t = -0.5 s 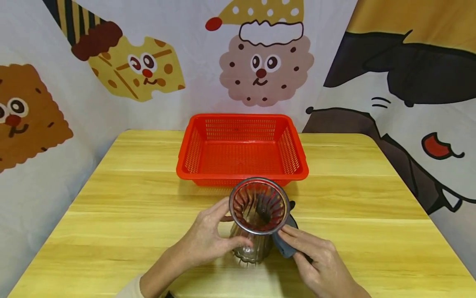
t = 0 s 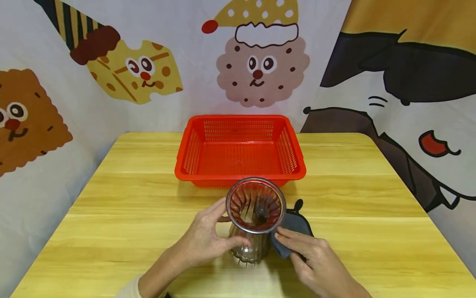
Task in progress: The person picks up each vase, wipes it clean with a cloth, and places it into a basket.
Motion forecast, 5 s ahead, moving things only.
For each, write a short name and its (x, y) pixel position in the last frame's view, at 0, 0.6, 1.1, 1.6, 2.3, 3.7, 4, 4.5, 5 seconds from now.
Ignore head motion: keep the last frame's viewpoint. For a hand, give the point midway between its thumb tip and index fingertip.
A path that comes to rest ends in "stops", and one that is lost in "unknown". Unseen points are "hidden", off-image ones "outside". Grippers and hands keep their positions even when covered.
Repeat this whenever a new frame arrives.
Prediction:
dark gray cloth: (292, 231) (298, 232) (298, 242) (290, 231) (283, 231) (282, 239) (289, 232) (295, 232) (293, 232)
right hand: (284, 245) (281, 248) (295, 226) (301, 226) (286, 231) (279, 244) (280, 246) (279, 250) (287, 233)

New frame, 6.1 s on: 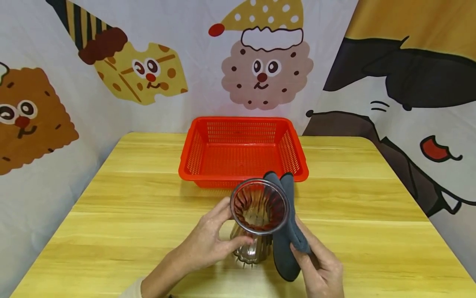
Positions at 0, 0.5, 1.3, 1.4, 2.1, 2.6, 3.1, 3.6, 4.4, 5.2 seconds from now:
dark gray cloth: (289, 231) (284, 234) (283, 236) (283, 236) (293, 235) (305, 238) (302, 226) (294, 227) (284, 237) (302, 230)
right hand: (296, 232) (286, 241) (286, 242) (286, 241) (290, 236) (313, 225) (321, 219) (296, 228) (289, 241) (290, 250)

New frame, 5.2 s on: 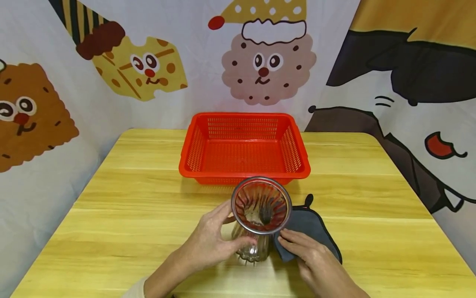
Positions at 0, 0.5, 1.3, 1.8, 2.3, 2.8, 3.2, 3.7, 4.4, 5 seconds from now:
dark gray cloth: (303, 228) (305, 228) (298, 230) (289, 229) (284, 234) (287, 234) (299, 226) (304, 227) (301, 237) (293, 233)
right hand: (291, 249) (290, 249) (309, 224) (294, 230) (288, 238) (290, 240) (289, 243) (288, 247) (305, 219) (292, 230)

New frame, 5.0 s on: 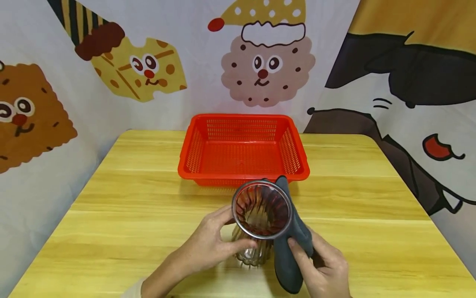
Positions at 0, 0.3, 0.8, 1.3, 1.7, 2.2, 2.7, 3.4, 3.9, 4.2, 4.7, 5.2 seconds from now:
dark gray cloth: (293, 236) (288, 239) (286, 239) (295, 229) (300, 228) (301, 228) (303, 235) (290, 235) (287, 239) (287, 240) (288, 238) (297, 228)
right hand: (292, 233) (288, 240) (286, 242) (290, 245) (287, 247) (287, 243) (313, 222) (292, 233) (288, 239) (286, 240) (287, 242) (289, 245)

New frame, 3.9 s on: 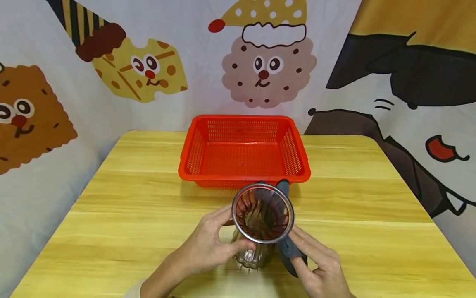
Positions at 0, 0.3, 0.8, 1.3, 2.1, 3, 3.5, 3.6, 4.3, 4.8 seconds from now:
dark gray cloth: (289, 242) (288, 242) (289, 240) (298, 230) (304, 230) (298, 236) (290, 237) (287, 239) (288, 244) (301, 233)
right hand: (289, 242) (288, 242) (288, 244) (290, 248) (287, 250) (308, 230) (294, 234) (291, 237) (288, 247) (282, 252)

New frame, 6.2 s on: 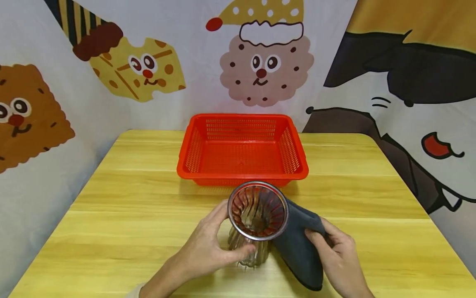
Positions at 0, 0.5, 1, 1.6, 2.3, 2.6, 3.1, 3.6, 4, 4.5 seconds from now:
ribbed smoky glass vase: (254, 227) (254, 226) (254, 225) (254, 221) (251, 204) (250, 201) stops
dark gray cloth: (300, 239) (293, 228) (285, 232) (284, 232) (285, 217) (290, 215) (292, 214) (295, 212) (285, 204) (280, 211)
left hand: (254, 225) (254, 229) (254, 229) (253, 221) (250, 205) (250, 202) stops
right hand: (305, 222) (305, 232) (291, 234) (287, 236) (280, 230) (279, 230) (281, 224) (311, 201) (294, 202) (283, 208)

